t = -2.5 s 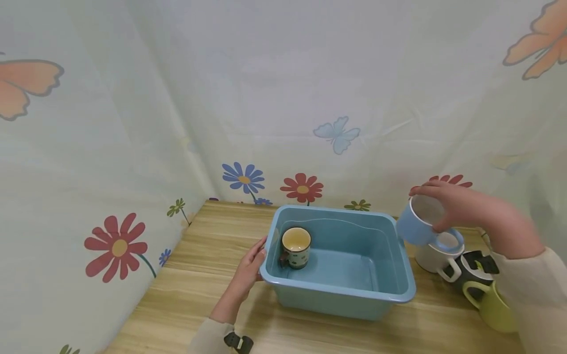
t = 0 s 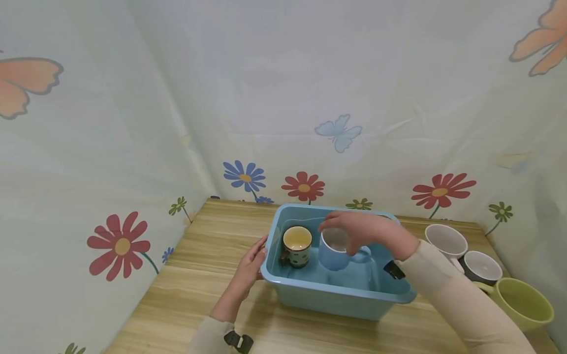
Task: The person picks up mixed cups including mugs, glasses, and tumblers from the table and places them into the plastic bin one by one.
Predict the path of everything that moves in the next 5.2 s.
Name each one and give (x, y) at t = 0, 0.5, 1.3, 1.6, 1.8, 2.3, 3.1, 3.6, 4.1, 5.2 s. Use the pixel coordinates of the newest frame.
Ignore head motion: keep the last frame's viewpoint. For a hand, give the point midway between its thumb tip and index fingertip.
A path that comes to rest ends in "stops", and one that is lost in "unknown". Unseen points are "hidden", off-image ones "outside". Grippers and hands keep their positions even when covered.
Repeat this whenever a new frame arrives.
light blue mug with white interior: (335, 249) (319, 257) (307, 264) (301, 266) (298, 267) (295, 269) stops
right hand: (327, 242) (310, 253) (296, 263) (291, 266) (287, 268) (285, 270) (283, 269) (282, 272) (283, 271) (284, 260)

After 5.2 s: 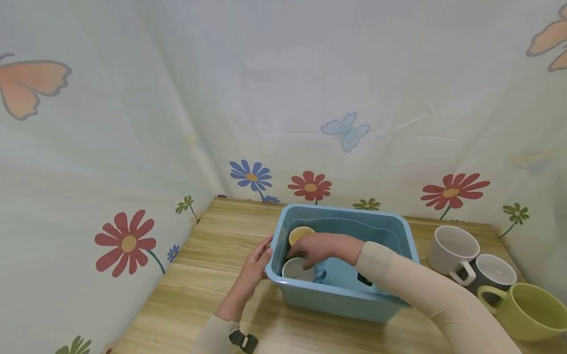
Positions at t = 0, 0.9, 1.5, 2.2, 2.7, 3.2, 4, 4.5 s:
right hand: (289, 260) (321, 230) (346, 222) (382, 225) (414, 230) (434, 245) (469, 260) (489, 266)

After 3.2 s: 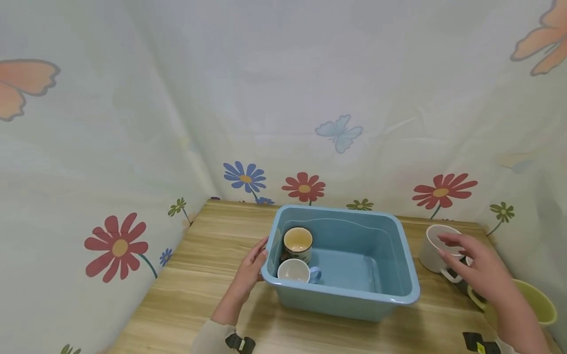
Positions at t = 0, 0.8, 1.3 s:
large yellow-green mug: (530, 306) (530, 306) (515, 309)
right hand: (426, 243) (460, 258) (478, 263)

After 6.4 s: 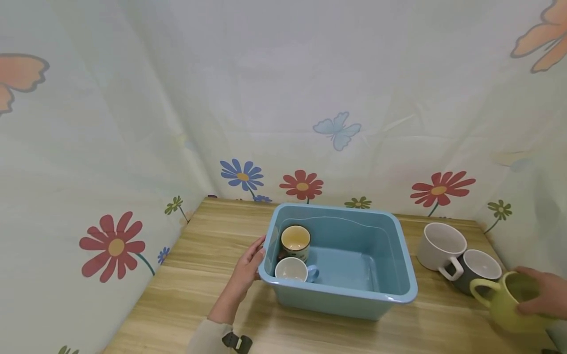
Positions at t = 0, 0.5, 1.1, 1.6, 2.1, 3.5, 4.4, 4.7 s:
large yellow-green mug: hidden hidden (487, 244) (463, 227) (455, 220) (426, 209) (399, 211) (391, 211)

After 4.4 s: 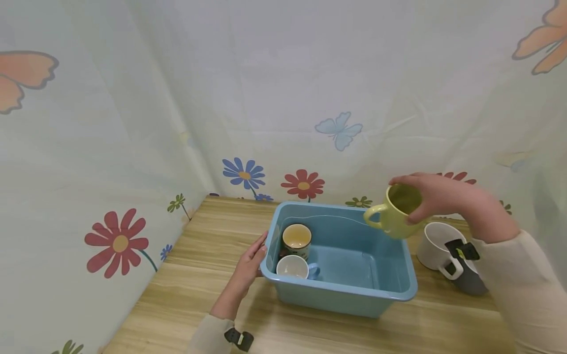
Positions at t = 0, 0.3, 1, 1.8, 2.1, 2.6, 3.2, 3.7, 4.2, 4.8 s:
large yellow-green mug: (400, 210) (392, 210) (373, 215) (358, 220) (354, 221) (344, 226) (340, 229) (337, 232) (335, 233) (332, 238)
right hand: (389, 204) (380, 203) (362, 209) (347, 214) (342, 215) (334, 221) (329, 225) (326, 227) (325, 229) (322, 232)

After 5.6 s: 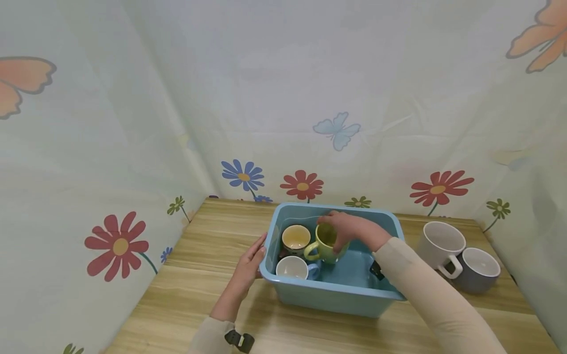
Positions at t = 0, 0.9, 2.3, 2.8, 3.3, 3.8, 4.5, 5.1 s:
right hand: (318, 237) (316, 240) (313, 243) (312, 244) (312, 245) (312, 242) (315, 226) (324, 212)

